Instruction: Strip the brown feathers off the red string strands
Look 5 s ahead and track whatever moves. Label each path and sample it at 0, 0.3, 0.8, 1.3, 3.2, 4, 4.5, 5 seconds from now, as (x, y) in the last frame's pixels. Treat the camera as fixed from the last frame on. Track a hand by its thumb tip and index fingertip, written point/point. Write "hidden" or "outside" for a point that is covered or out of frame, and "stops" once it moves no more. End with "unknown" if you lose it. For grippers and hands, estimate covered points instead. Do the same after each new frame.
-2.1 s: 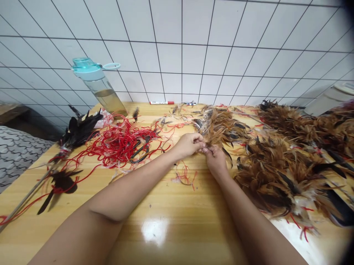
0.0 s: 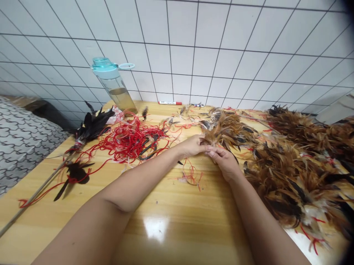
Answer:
small bunch of brown feathers: (213, 138) (214, 140) (217, 139) (222, 134) (220, 136) (218, 140) (220, 136) (223, 135)
left hand: (217, 152)/(215, 147) (214, 152)/(215, 147) (217, 152)/(216, 149) (189, 128)/(191, 127) (207, 145)/(209, 149) (207, 149)/(206, 152) (196, 129)/(199, 126) (194, 145)/(196, 148)
right hand: (208, 152)/(206, 153) (210, 153)/(209, 155) (210, 152)/(213, 156) (217, 145)/(221, 151) (213, 146)/(211, 152) (207, 152)/(206, 157) (215, 146)/(215, 152) (218, 145)/(218, 150)

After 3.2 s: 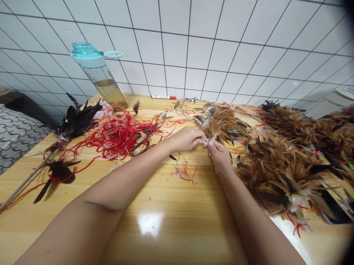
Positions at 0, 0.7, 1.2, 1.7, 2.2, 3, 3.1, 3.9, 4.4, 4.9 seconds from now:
left hand: (201, 140)/(203, 143) (201, 144)/(200, 147) (190, 124)/(193, 121) (189, 140)/(191, 143) (199, 141)/(201, 143) (199, 140)/(201, 143) (199, 140)/(201, 143) (206, 140)/(206, 143) (205, 137)/(203, 138) (209, 145)/(203, 141)
right hand: (207, 141)/(205, 147) (201, 147)/(200, 152) (209, 141)/(209, 146) (212, 139)/(212, 144) unknown

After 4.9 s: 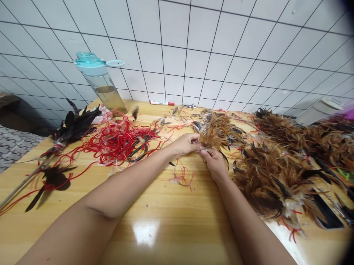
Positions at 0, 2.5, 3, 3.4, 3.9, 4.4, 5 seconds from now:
small bunch of brown feathers: (209, 140) (219, 135) (216, 132) (211, 126) (205, 125) (203, 126) (199, 127)
left hand: (206, 150)/(201, 146) (190, 139)/(188, 135) (188, 125)/(187, 123) (199, 135)/(198, 135) (196, 136)/(196, 136) (195, 136)/(194, 134) (194, 136)/(192, 135)
right hand: (201, 150)/(199, 155) (214, 145)/(210, 151) (213, 143)/(210, 149) unknown

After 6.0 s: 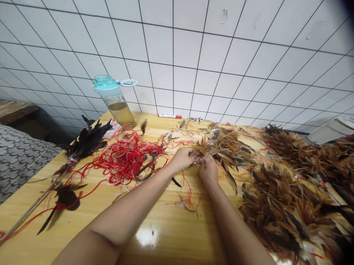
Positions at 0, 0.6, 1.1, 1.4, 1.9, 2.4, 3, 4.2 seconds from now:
small bunch of brown feathers: (203, 149) (206, 149) (204, 152) (205, 155) (206, 151) (205, 151) (198, 152) (195, 151)
left hand: (200, 157)/(198, 158) (200, 158)/(195, 154) (198, 159)/(198, 157) (200, 159)/(199, 158) (201, 158)/(197, 156) (200, 158)/(198, 154) (197, 165)/(196, 162) (197, 165)/(195, 163)
right hand: (203, 160)/(198, 163) (200, 158)/(199, 161) (204, 161)/(197, 160) (205, 160)/(201, 158) (201, 159)/(198, 162) (198, 159)/(199, 166) (193, 164)/(195, 172) (195, 163)/(194, 172)

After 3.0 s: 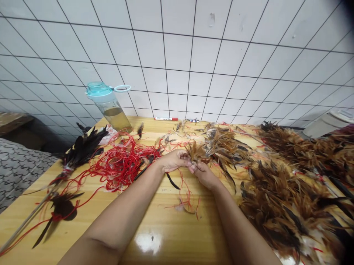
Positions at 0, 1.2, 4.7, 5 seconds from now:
small bunch of brown feathers: (195, 153) (192, 153) (220, 142) (217, 142)
left hand: (193, 166)/(193, 163) (194, 166)/(193, 165) (192, 135)/(193, 135) (191, 132)/(193, 134)
right hand: (190, 166)/(193, 174) (192, 165)/(192, 174) (215, 147)/(211, 155) (211, 148)/(207, 155)

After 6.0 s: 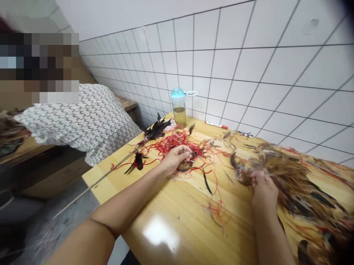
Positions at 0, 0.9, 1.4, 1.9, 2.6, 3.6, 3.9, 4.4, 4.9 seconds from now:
small bunch of brown feathers: (265, 166) (250, 166) (243, 166) (234, 165) (222, 165) (218, 164) (210, 166) (211, 166) (218, 166)
left hand: (192, 153)/(190, 154) (172, 151)/(173, 151) (180, 167)/(180, 168) (175, 158)/(177, 161) (184, 164)/(185, 165) (195, 170)/(195, 171) (196, 171)/(196, 172) (203, 179)/(200, 178) (203, 182)/(199, 180)

